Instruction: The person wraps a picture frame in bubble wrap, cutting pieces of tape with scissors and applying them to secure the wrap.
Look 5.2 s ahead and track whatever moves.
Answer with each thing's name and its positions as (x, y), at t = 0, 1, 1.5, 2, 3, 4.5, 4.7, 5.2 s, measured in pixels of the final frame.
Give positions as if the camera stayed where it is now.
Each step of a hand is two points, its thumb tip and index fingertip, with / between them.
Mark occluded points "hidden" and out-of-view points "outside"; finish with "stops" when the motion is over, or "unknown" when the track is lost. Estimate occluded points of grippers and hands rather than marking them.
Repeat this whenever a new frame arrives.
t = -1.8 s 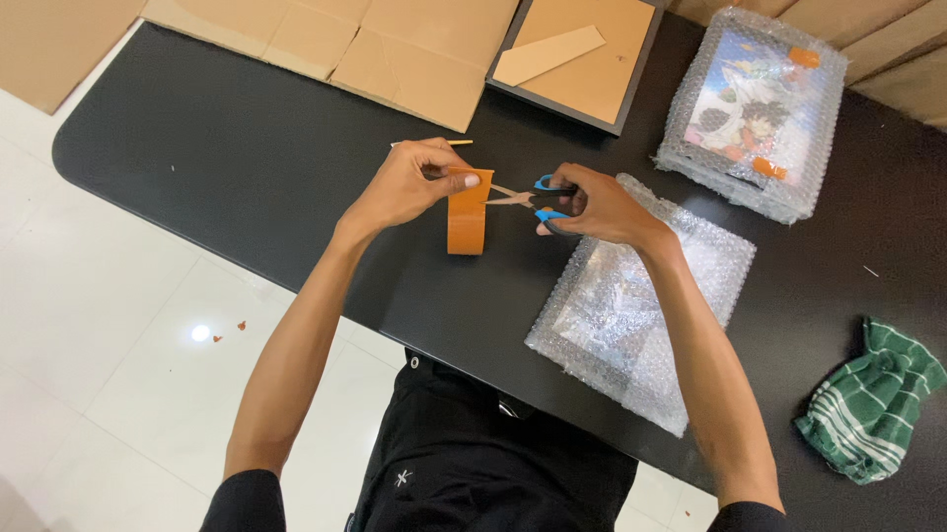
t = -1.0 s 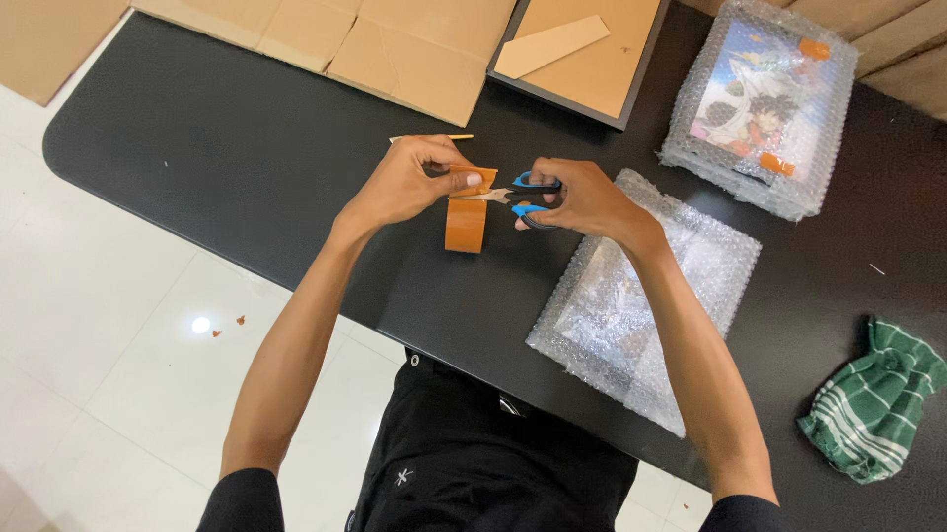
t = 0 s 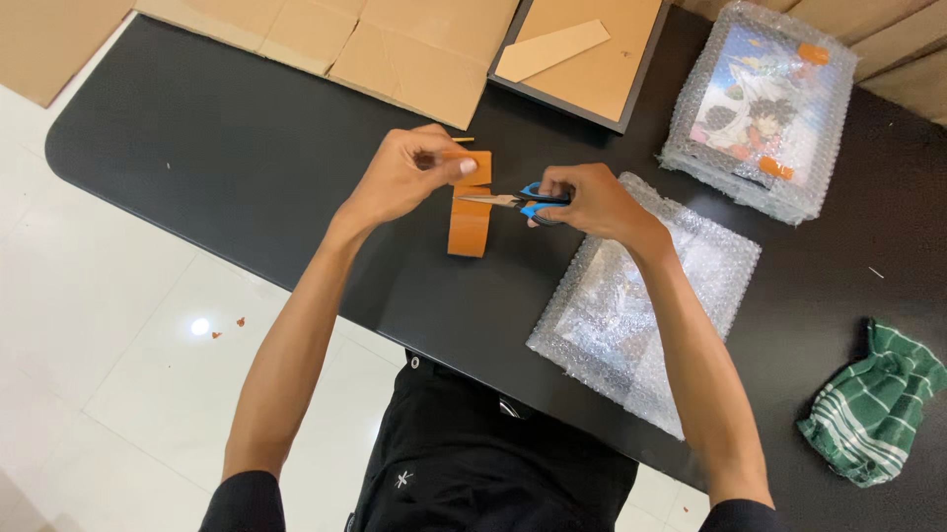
blue-handled scissors: (521, 201) (531, 191) (552, 175) (643, 196) (808, 288) (681, 299) stops
piece of orange tape: (472, 167) (451, 121) (462, 117) (583, 178) (730, 255) (719, 219) (724, 226) (722, 233)
left hand: (474, 166)/(478, 163) (456, 146)/(453, 115) (464, 146)/(463, 116) (572, 191)/(592, 179) (720, 273)/(713, 258) (706, 222)/(711, 201) (708, 229)/(715, 205) (704, 235)/(711, 212)
right hand: (535, 219)/(537, 204) (547, 243)/(550, 166) (543, 225)/(566, 166) (596, 204)/(655, 179) (754, 277)/(786, 276) (659, 299)/(646, 296) (658, 297)/(647, 298) (659, 290)/(649, 302)

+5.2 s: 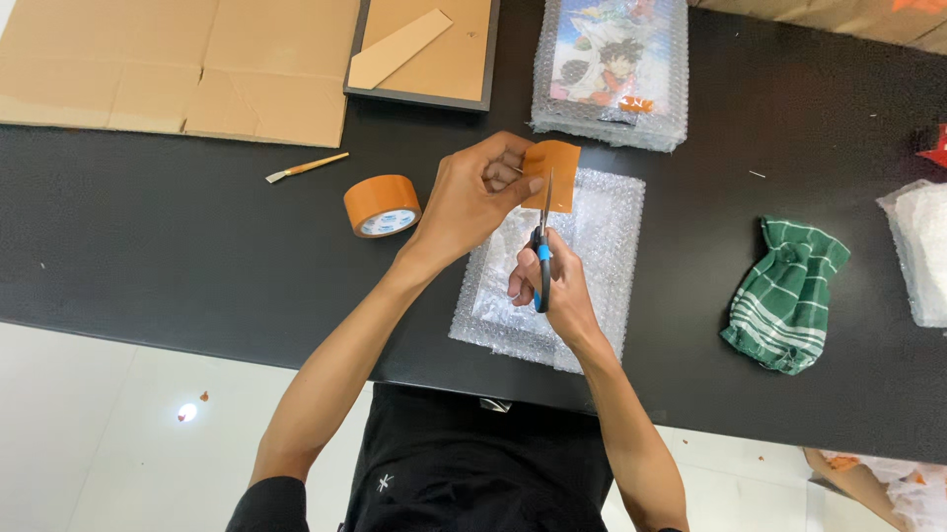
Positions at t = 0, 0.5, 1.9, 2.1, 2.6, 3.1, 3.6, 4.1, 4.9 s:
blue-handled scissors: (543, 242) (543, 241) (544, 237) (543, 236) (544, 233) (544, 233) (558, 253) (575, 261) (694, 232)
piece of orange tape: (550, 176) (550, 177) (551, 181) (550, 178) (553, 176) (554, 175) (554, 196) (531, 183) (564, 200)
piece of orange tape: hidden hidden hidden hidden hidden hidden (525, 153) (513, 102) (553, 135)
left hand: (536, 182)/(535, 159) (539, 182)/(538, 155) (534, 176)/(533, 177) (534, 178)/(532, 179) (531, 180)/(531, 184) (531, 182)/(529, 186) (539, 207)/(521, 143) (531, 200)/(498, 108) (565, 209)/(542, 131)
right hand: (518, 245)/(521, 259) (516, 249)/(525, 263) (521, 249)/(525, 267) (520, 249)/(528, 264) (520, 249)/(531, 264) (520, 250)/(533, 268) (587, 266)/(532, 285) (613, 286)/(539, 293) (684, 252)/(700, 266)

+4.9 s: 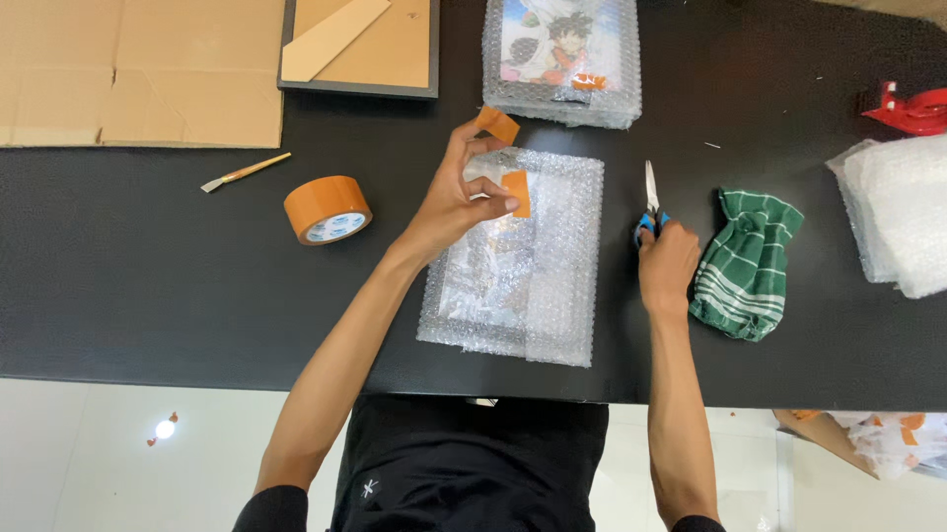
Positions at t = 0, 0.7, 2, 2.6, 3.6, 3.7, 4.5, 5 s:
piece of orange tape: (516, 194) (537, 201) (550, 197) (562, 200) (533, 177) (537, 175) stops
piece of orange tape: (499, 126) (528, 131) (557, 153) (522, 133) (530, 96) (537, 100) (527, 107) (526, 112)
left hand: (518, 203)/(488, 122) (528, 209)/(532, 131) (510, 176)/(564, 155) (546, 187)/(528, 137) (518, 169)/(539, 110) (510, 166)/(540, 113) (520, 165)/(531, 107) (529, 164)/(538, 114)
right hand: (645, 232)/(661, 245) (529, 212)/(557, 187) (581, 194)/(575, 196) (583, 203)/(587, 208) (548, 173)/(546, 199) (551, 171)/(551, 192) (553, 165)/(557, 181) (556, 172)/(571, 178)

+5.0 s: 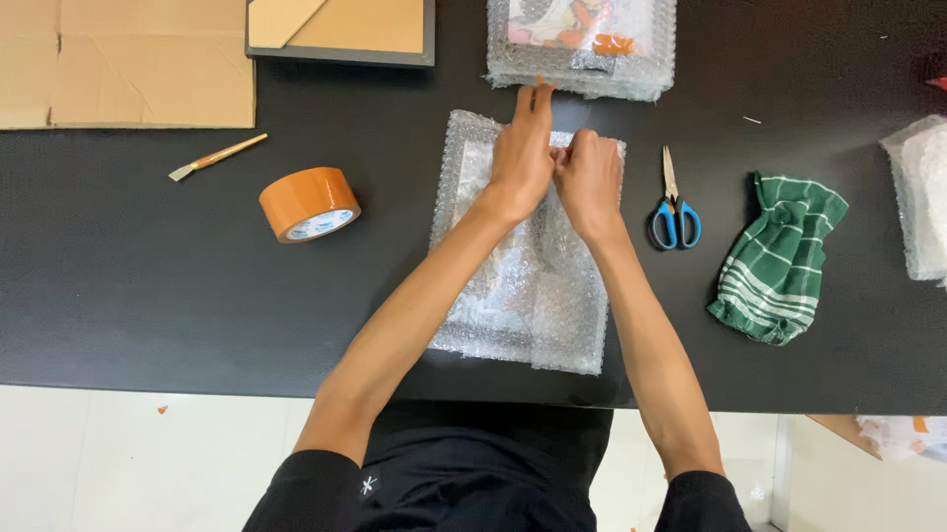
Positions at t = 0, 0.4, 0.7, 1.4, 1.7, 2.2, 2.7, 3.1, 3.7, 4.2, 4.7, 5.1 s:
piece of orange tape: (555, 154) (550, 156) (545, 159) (536, 163) stops
piece of orange tape: (539, 83) (540, 87) (543, 86) (507, 114) (536, 136) (546, 184) (583, 213) (563, 300) (545, 335) stops
left hand: (541, 146)/(553, 86) (537, 150)/(550, 92) (540, 144)/(544, 89) (506, 129)/(507, 113) (528, 164)/(532, 137) (525, 198)/(540, 187) (461, 199)/(460, 150) (545, 298)/(539, 288) (530, 330)/(516, 337) (518, 327)/(505, 332) (469, 295)/(465, 301) (442, 251)/(427, 234)
right hand: (572, 154)/(589, 164) (566, 155)/(586, 170) (564, 154)/(580, 171) (544, 148)/(564, 163) (567, 169)/(539, 140) (566, 193)/(555, 161) (609, 214)/(610, 223) (579, 289)/(579, 293) (567, 328)/(570, 332) (553, 325)/(576, 338) (536, 320)/(587, 309) (584, 270)/(623, 252)

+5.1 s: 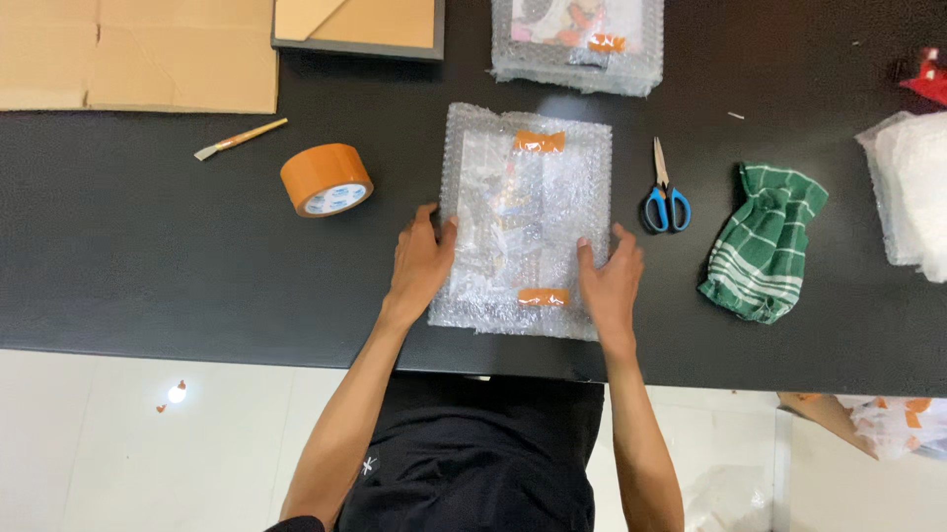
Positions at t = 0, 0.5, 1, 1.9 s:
bubble-wrapped picture frame: (522, 222) (521, 225) (525, 223) outside
left hand: (450, 220)/(435, 208) (454, 223)/(437, 209) (459, 202)/(453, 212) outside
right hand: (582, 241)/(618, 226) (581, 163)/(610, 139) (594, 213)/(608, 204) outside

